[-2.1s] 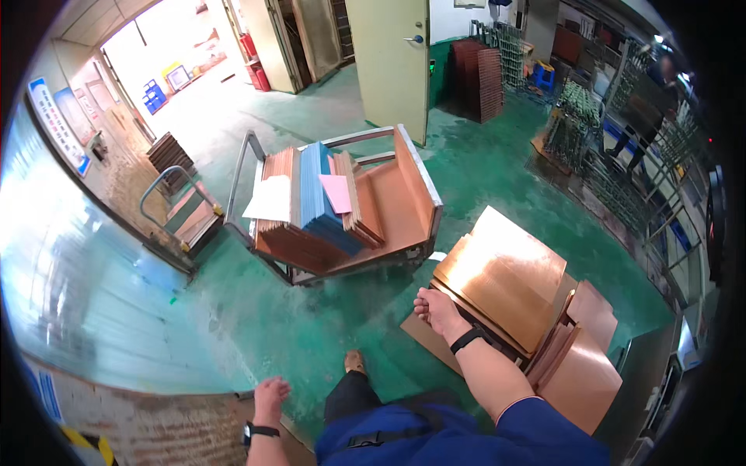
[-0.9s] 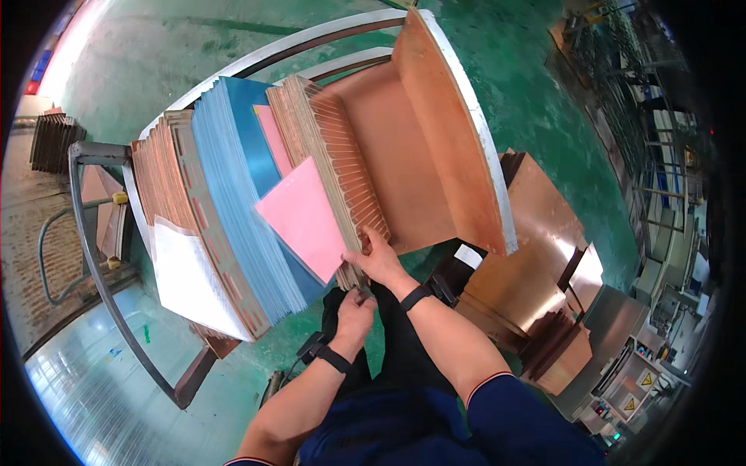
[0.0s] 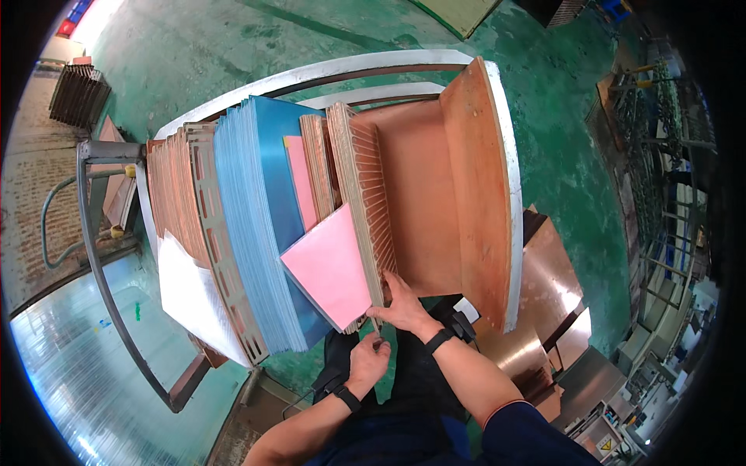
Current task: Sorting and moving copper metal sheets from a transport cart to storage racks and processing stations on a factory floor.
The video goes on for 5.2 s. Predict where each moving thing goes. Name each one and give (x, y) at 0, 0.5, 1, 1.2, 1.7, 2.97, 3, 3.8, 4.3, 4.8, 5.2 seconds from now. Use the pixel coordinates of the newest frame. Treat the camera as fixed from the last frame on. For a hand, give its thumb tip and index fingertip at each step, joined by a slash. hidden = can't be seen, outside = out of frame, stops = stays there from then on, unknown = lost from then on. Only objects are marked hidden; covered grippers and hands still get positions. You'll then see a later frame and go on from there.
stack of striped copper panels: (366, 198) (378, 193) (380, 191) (389, 195) (403, 190) (406, 196) (405, 196) (407, 195) (400, 190) (393, 183) (392, 184)
pink form in plastic sleeve: (331, 267) (358, 262) (367, 260) (384, 258) (427, 238) (432, 227) (433, 226) (440, 226) (435, 225) (469, 209) (483, 215)
stack of slotted copper panels: (319, 172) (319, 172) (319, 172) (319, 172) (355, 216) (342, 221) (342, 221) (348, 215) (347, 204) (358, 232) (358, 232)
left hand: (386, 343)/(379, 335) (403, 329)/(393, 320) (400, 328)/(393, 314) (403, 331)/(395, 314) (375, 331)/(369, 324) (405, 333)/(396, 323) (405, 333)/(397, 323) (414, 301)/(410, 289) (410, 277)/(392, 274) (481, 258)/(470, 264) (511, 271)/(502, 272)
right hand: (371, 313)/(388, 270) (392, 312)/(406, 267) (399, 307)/(407, 266) (405, 308)/(410, 266) (416, 302)/(423, 262) (425, 299)/(423, 268) (425, 299)/(424, 268) (417, 300)/(425, 272) (418, 290)/(429, 266) (412, 293)/(421, 273) (414, 304)/(421, 284)

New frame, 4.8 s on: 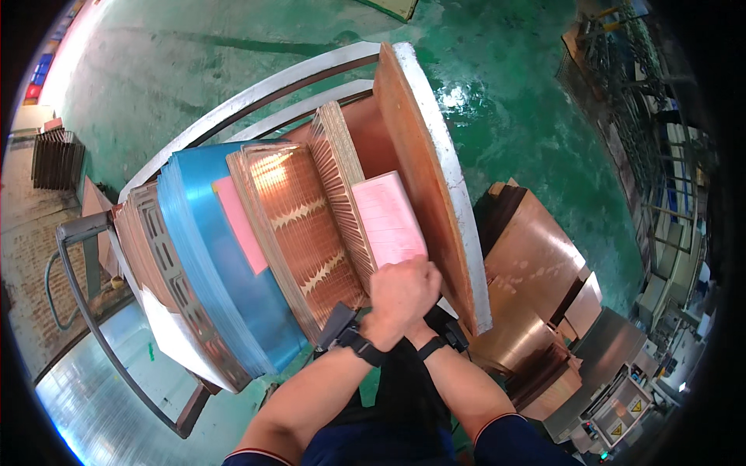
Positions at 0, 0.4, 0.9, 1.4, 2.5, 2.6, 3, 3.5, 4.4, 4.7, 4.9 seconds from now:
stack of striped copper panels: (344, 192) (343, 194) (349, 218) (349, 222) (342, 227) (343, 230) (345, 241) (346, 242) (338, 245) stops
pink form in plastic sleeve: (388, 221) (408, 225) (420, 231) (408, 233) (395, 235) (394, 234) (391, 235) (393, 235) (388, 238) stops
left hand: (429, 264)/(418, 272) (467, 273)/(457, 274) (391, 200)/(369, 160) (397, 185)/(371, 194) (382, 186)/(373, 176) (382, 186)/(376, 179) (371, 187)/(368, 182) (367, 188)/(365, 182) (358, 189)/(356, 184) stops
right hand: (378, 302)/(385, 280) (383, 312)/(388, 291) (372, 303)/(375, 294) (367, 305)/(372, 301) (362, 309)/(368, 285) (362, 309)/(371, 282) (417, 272)/(403, 253) (412, 274)/(407, 259) (410, 277)/(400, 266) stops

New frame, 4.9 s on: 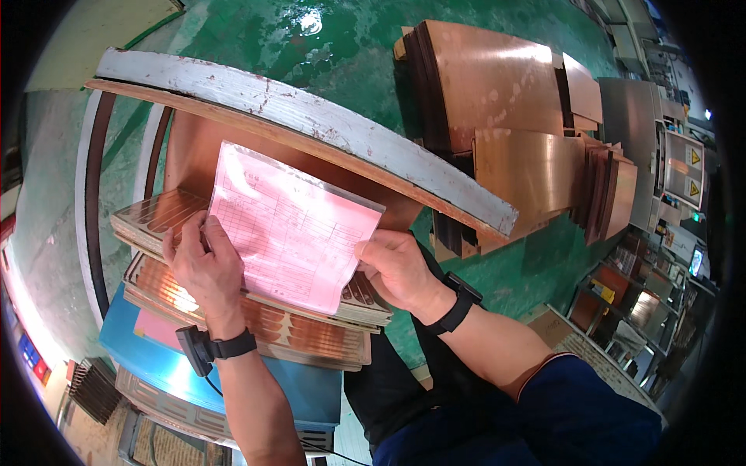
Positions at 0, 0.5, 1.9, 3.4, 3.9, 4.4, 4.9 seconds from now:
stack of striped copper panels: (251, 291) (250, 294) (210, 251) (257, 272) (489, 371) (568, 337) (598, 319)
pink form in plastic sleeve: (291, 228) (290, 235) (270, 254) (335, 267) (464, 380) (536, 354) (596, 325)
left hand: (210, 220)/(206, 215) (208, 221)/(203, 219) (203, 215)/(178, 206) (260, 255)/(261, 255) (448, 367)/(447, 349) (536, 330)/(532, 325) (600, 298)/(598, 298)
right hand: (359, 245)/(341, 245) (356, 264)/(345, 277) (329, 313)/(327, 256) (404, 324)/(398, 308) (493, 400)/(492, 394) (530, 386)/(528, 382) (586, 361)/(583, 357)

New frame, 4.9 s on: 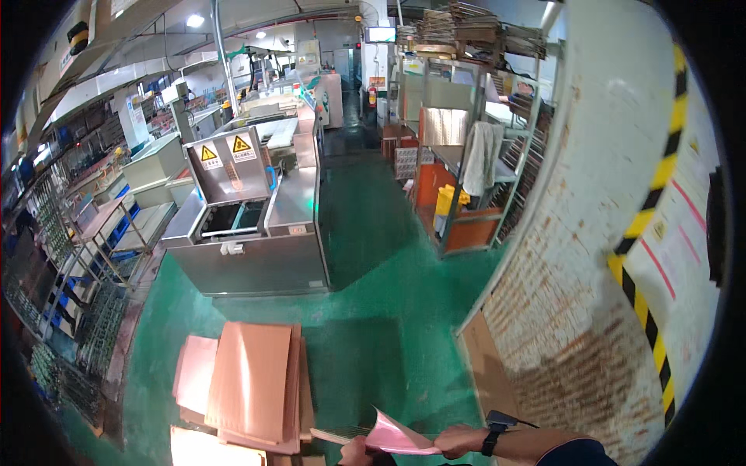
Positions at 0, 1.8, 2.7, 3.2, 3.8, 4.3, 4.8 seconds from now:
stack of striped copper panels: (379, 447) (362, 179) (350, 175) (345, 192) (341, 211) (336, 199) (336, 199)
pink form in plastic sleeve: (396, 438) (359, 171) (352, 167) (346, 185) (336, 203) (333, 189) (333, 189)
left hand: (359, 434)/(362, 433) (360, 198)/(360, 198) (358, 189)/(356, 188) (354, 200)/(352, 202) (341, 215)/(340, 217) (338, 204)/(338, 203) (355, 190)/(354, 191)
right hand: (449, 452)/(447, 450) (375, 163)/(375, 164) (360, 164)/(358, 165) (353, 179)/(353, 182) (342, 198)/(340, 202) (352, 185)/(348, 187) (361, 178)/(361, 182)

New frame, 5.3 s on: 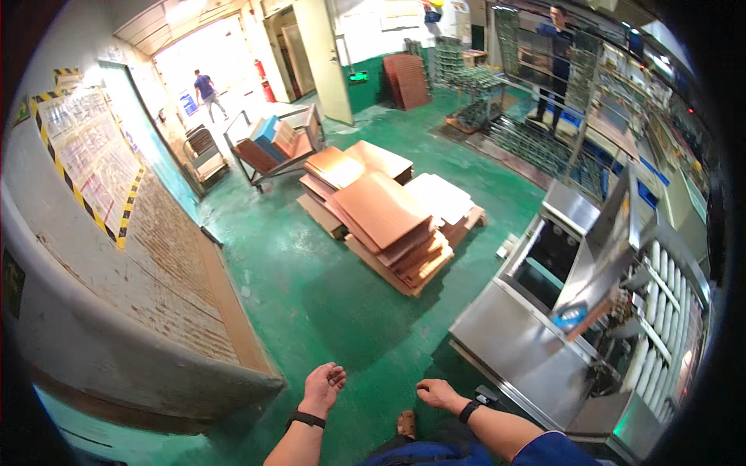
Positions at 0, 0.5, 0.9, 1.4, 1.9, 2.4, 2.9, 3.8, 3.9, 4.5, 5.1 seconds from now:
pink form with yellow tab: hidden hidden (275, 125) (275, 125) (275, 125) (275, 125) (276, 124) (285, 118) stops
left hand: (331, 366)/(335, 366) (273, 294)/(277, 294) (241, 281)/(243, 280) (240, 178)/(242, 179) (248, 145)/(249, 147) (263, 126)/(263, 129) (277, 132)/(274, 135) (287, 126)/(285, 128) (287, 126)/(286, 128) (294, 125)/(293, 126) (297, 124)/(296, 126)
right hand: (421, 391)/(419, 387) (358, 288)/(359, 293) (297, 216)/(297, 221) (288, 167)/(288, 170) (282, 144)/(278, 150) (286, 152)/(282, 156) (281, 157)/(278, 154) (285, 151)/(283, 149) stops

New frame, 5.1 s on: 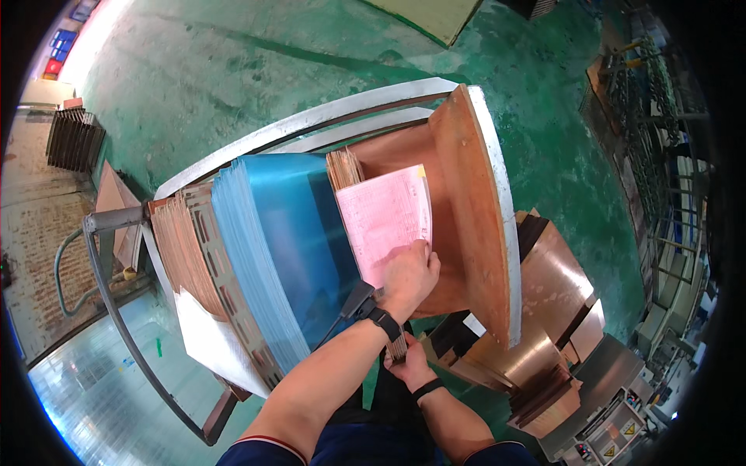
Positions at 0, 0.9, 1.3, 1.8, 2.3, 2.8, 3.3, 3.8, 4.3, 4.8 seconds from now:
stack of slotted copper panels: (366, 256) (390, 249) (386, 254) (375, 254) (375, 256) (382, 267) (374, 263) (377, 259) stops
pink form with yellow tab: (386, 221) (402, 224) (393, 226) (372, 229) (373, 228) (374, 233) (376, 220) stops
left hand: (431, 254)/(422, 251) (360, 148)/(357, 141) (358, 150)/(357, 152) (336, 156)/(332, 161) (348, 152)/(330, 153) (384, 193)/(371, 159) (391, 162)/(386, 166) (380, 160)/(376, 159) stops
right hand: (406, 333)/(395, 335) (413, 330)/(402, 333) (408, 329)/(406, 337) (393, 331)/(394, 343) stops

